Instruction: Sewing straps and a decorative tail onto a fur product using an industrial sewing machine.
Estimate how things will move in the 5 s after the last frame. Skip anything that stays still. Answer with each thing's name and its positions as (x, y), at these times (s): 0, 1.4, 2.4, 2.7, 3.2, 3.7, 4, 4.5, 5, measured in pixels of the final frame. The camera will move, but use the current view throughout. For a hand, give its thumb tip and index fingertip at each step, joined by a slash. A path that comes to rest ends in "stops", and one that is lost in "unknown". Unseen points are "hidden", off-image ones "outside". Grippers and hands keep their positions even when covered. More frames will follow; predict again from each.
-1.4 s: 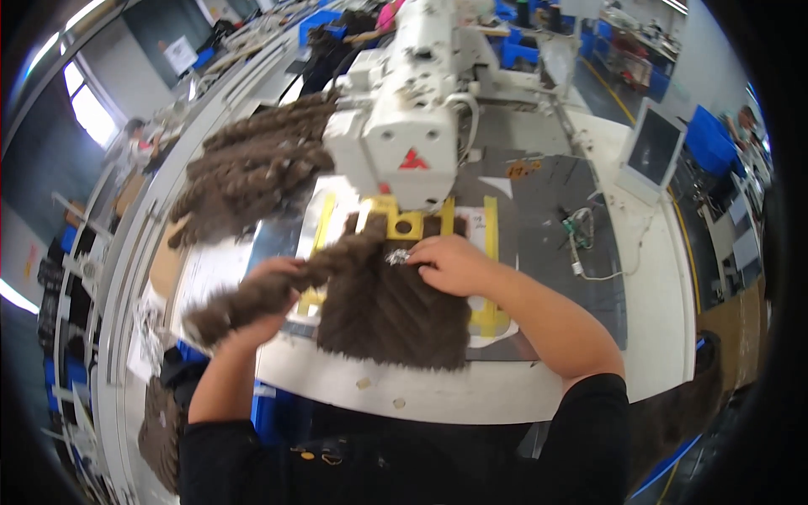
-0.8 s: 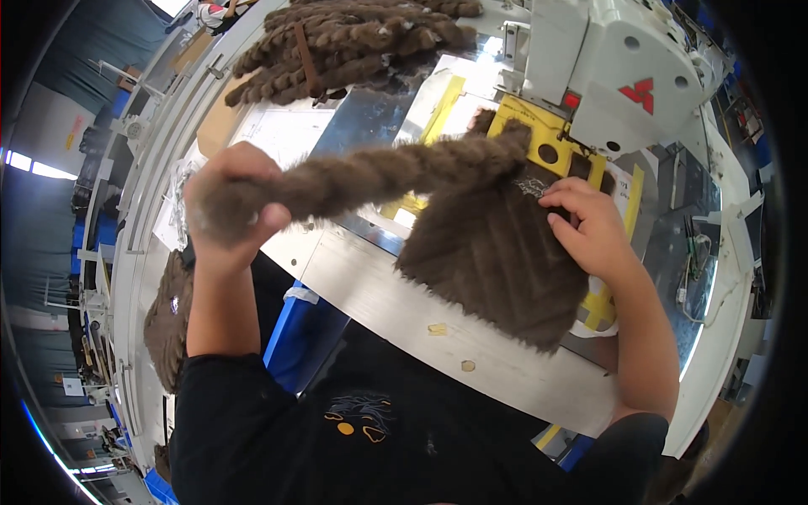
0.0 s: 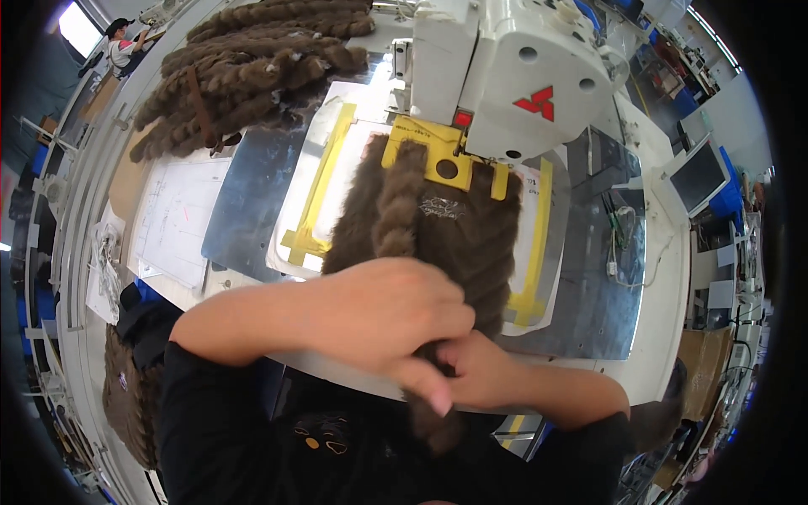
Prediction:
twisted brown fur strap: (396, 250) (469, 253) (459, 273) (471, 276) (468, 261) (445, 271) (444, 262) stops
left hand: (433, 417)/(448, 340) (455, 252)/(462, 220) (485, 287)/(506, 252) (461, 282)/(483, 261) (475, 280)/(483, 253) (450, 235)/(489, 221) (450, 220)/(475, 200) (455, 206)/(472, 191) (447, 203)/(459, 192)
right hand: (418, 385)/(439, 379) (488, 271)/(511, 231) (497, 283)/(520, 246) (484, 299)/(505, 257) (505, 257)/(522, 241) (489, 189)/(489, 185) (481, 188)/(481, 174) (487, 173)/(488, 156) (491, 172)/(493, 165)

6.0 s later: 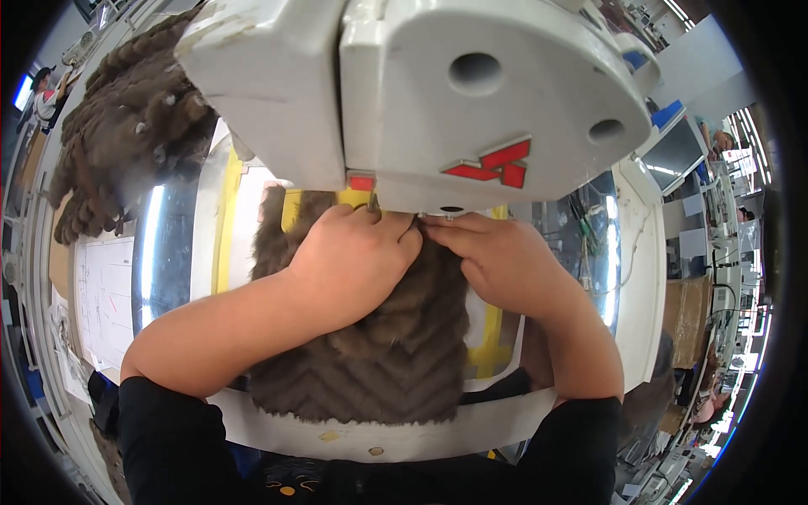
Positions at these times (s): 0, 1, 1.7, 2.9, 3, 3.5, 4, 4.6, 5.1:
twisted brown fur strap: (379, 331) (380, 325) (390, 328) (427, 316) (428, 314) (416, 312) (384, 313) (377, 307) (375, 323)
brown chevron fur panel with silver logo: (364, 327) (364, 327) (364, 327) (390, 346) (391, 344) (387, 332) (369, 317) (368, 314) (366, 323)
left hand: (389, 256)/(396, 242) (388, 256)/(394, 246) (387, 266)/(407, 234) (397, 276)/(418, 235) (397, 272)/(419, 230) (383, 263)/(403, 222) (369, 259)/(394, 219) (362, 257)/(389, 219) (360, 265)/(389, 229)
right hand: (464, 254)/(431, 229) (457, 242)/(437, 230) (469, 233)/(434, 220) (475, 203)/(463, 188) (476, 200)/(466, 184) (474, 193)/(461, 177) (468, 235)/(442, 217) (448, 242)/(423, 229) (443, 250)/(425, 242)

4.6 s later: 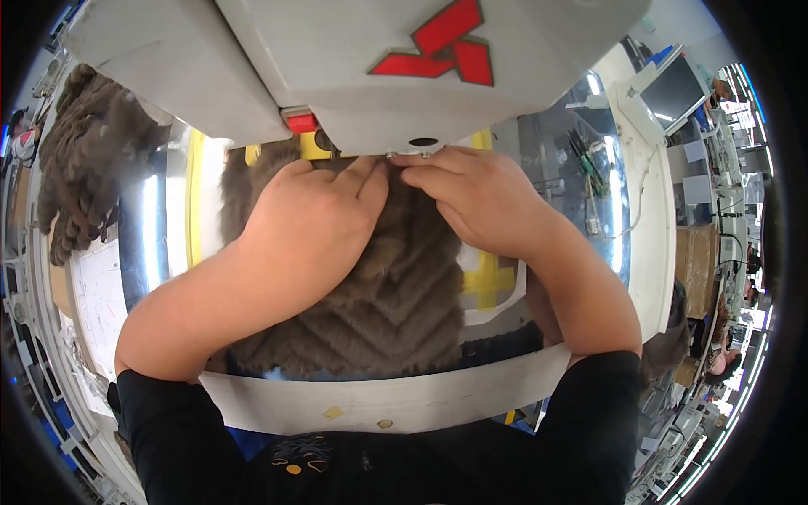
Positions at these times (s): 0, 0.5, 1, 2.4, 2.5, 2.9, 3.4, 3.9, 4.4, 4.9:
twisted brown fur strap: (369, 269) (369, 287) (370, 302) (380, 277) (392, 272) (411, 281) (459, 345) (659, 390) hidden hidden
brown chevron fur panel with silver logo: (360, 278) (359, 288) (369, 295) (450, 326) (450, 326) (468, 321) (533, 376) (661, 370) (625, 358) hidden
left hand: (346, 216)/(371, 171) (345, 225)/(372, 182) (341, 250)/(373, 203) (347, 324)/(348, 291) (362, 321)/(361, 280) (372, 301)/(390, 278) (387, 378)/(418, 345) (392, 364)/(402, 319) (394, 352)/(408, 316) (182, 265)/(166, 246)
right hand: (439, 190)/(410, 179) (435, 199)/(414, 192) (433, 219)/(418, 214) (428, 281)/(412, 261) (441, 280)/(423, 258) (495, 236)/(500, 196) (549, 295)/(546, 268) (703, 388)/(706, 375) (633, 349)/(645, 358) (557, 261)/(559, 235)

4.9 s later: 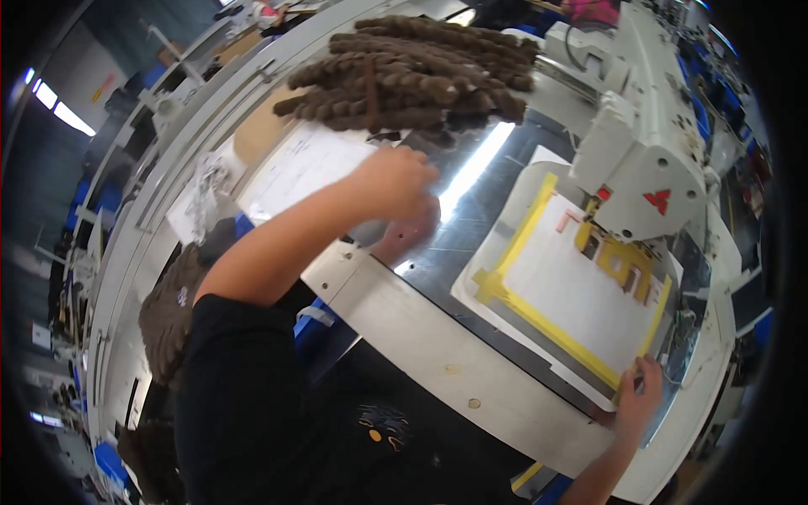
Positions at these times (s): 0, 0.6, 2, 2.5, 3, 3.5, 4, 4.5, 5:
brown chevron fur panel with black straps: (168, 316) (201, 316) (199, 313) (188, 310) (369, 200) (593, 344) (519, 368) (521, 362) (548, 350)
left hand: (428, 204)/(423, 184) (183, 260)/(190, 247) (174, 267)/(178, 255) (159, 249)/(158, 249) (315, 158)/(308, 117) (575, 267)/(576, 221) (535, 286)/(545, 270) (554, 232)/(549, 234) (558, 205)/(557, 193)
right hand: (628, 380)/(639, 363) (632, 376)/(640, 361) (634, 375)/(641, 361) (632, 366)/(639, 352) (603, 383)/(625, 348) (659, 373)/(687, 343) (589, 348)/(589, 326) (613, 319)/(613, 331) (644, 305)/(643, 314)

